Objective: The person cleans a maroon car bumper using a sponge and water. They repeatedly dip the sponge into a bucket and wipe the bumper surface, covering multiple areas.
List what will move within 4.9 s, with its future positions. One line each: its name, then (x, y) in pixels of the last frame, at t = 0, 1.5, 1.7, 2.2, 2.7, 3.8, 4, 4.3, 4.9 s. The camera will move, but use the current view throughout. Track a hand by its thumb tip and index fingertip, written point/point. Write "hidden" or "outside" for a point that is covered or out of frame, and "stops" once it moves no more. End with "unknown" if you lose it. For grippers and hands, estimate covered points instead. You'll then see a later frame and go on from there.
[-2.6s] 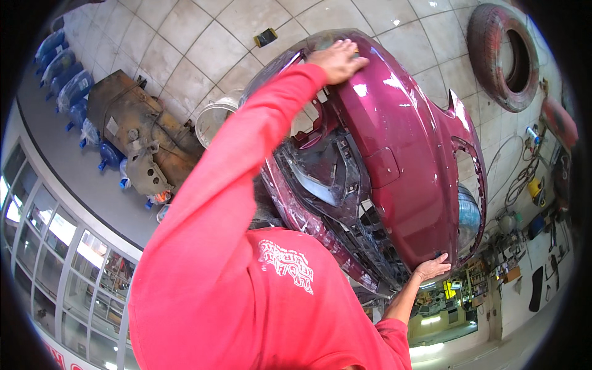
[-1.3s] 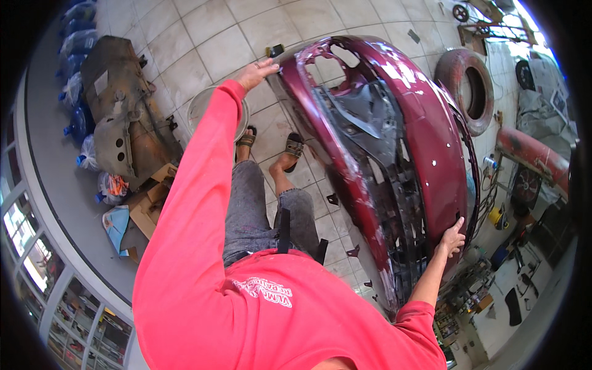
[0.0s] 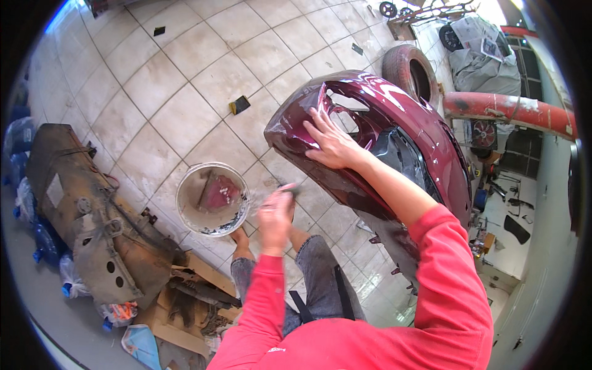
small olive-gray sanding sponge: (290, 190) (387, 197) (316, 189) (217, 201) (300, 211) (428, 264) (411, 248) (306, 276) (216, 300)
black rectangular sanding pad: hidden hidden hidden hidden hidden (438, 269) (438, 269) (438, 269) (436, 242)
left hand: (286, 195)/(292, 188) (393, 212)/(401, 202) (320, 189)/(324, 181) (212, 191)/(211, 193) (291, 208)/(299, 202) (420, 277)/(430, 266) (401, 255)/(415, 242) (313, 281)/(303, 272) (224, 304)/(216, 300)
right hand: (309, 152)/(307, 121) (369, 195)/(372, 180) (402, 239)/(415, 223) (429, 261)/(442, 253) (366, 207)/(388, 186) (429, 278)/(436, 269) (428, 265)/(432, 257) (430, 261)/(432, 256) (435, 220)/(423, 219)

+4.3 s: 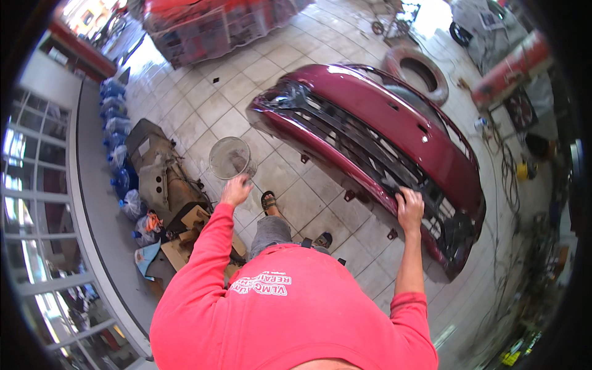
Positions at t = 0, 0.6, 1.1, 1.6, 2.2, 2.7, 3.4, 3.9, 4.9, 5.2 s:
small olive-gray sanding sponge: (247, 179) (202, 211) (192, 203) (197, 191) (171, 128) (167, 93) hidden hidden hidden hidden
black rectangular sanding pad: (391, 188) (346, 135) (303, 96) (271, 83) (202, 84) (170, 93) (173, 104) (171, 104) (171, 115) (177, 117)
left hand: (252, 185)/(246, 177) (205, 212)/(204, 213) (195, 201)/(193, 203) (198, 187)/(196, 190) (167, 125)/(168, 129) (170, 93)/(167, 93) (171, 106)/(168, 108) (169, 105)/(166, 108) (171, 115)/(166, 119) (176, 116)/(171, 121)
right hand: (398, 195)/(401, 189) (359, 128)/(348, 133) (310, 93)/(309, 104) (275, 82)/(277, 84) (205, 83)/(209, 82) (189, 72)/(196, 70) (228, 83)/(235, 90) (224, 68)/(229, 78) (225, 54)/(228, 62) (218, 42)/(220, 45)

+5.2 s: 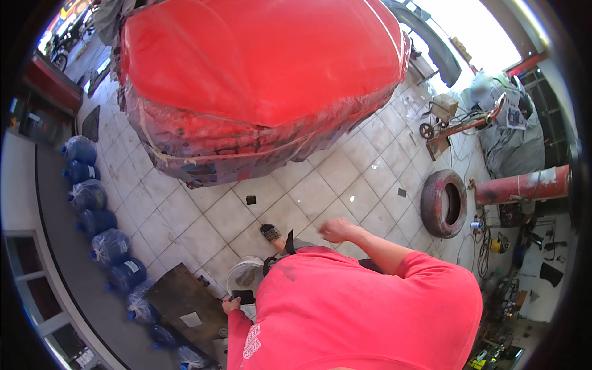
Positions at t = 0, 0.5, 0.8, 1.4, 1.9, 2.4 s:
black rectangular sanding pad: (243, 297) (255, 284) (253, 272) hidden hidden hidden
left hand: (239, 294)/(230, 294) (251, 291)/(242, 293) (256, 288)/(247, 291) (230, 297)/(223, 299) (136, 212)/(135, 213) (102, 150)/(102, 143)
right hand: (324, 240)/(322, 237) (283, 257)/(282, 256) (295, 222)/(292, 217) (216, 237)/(213, 231) (281, 220)/(287, 220) (200, 229)/(206, 230)

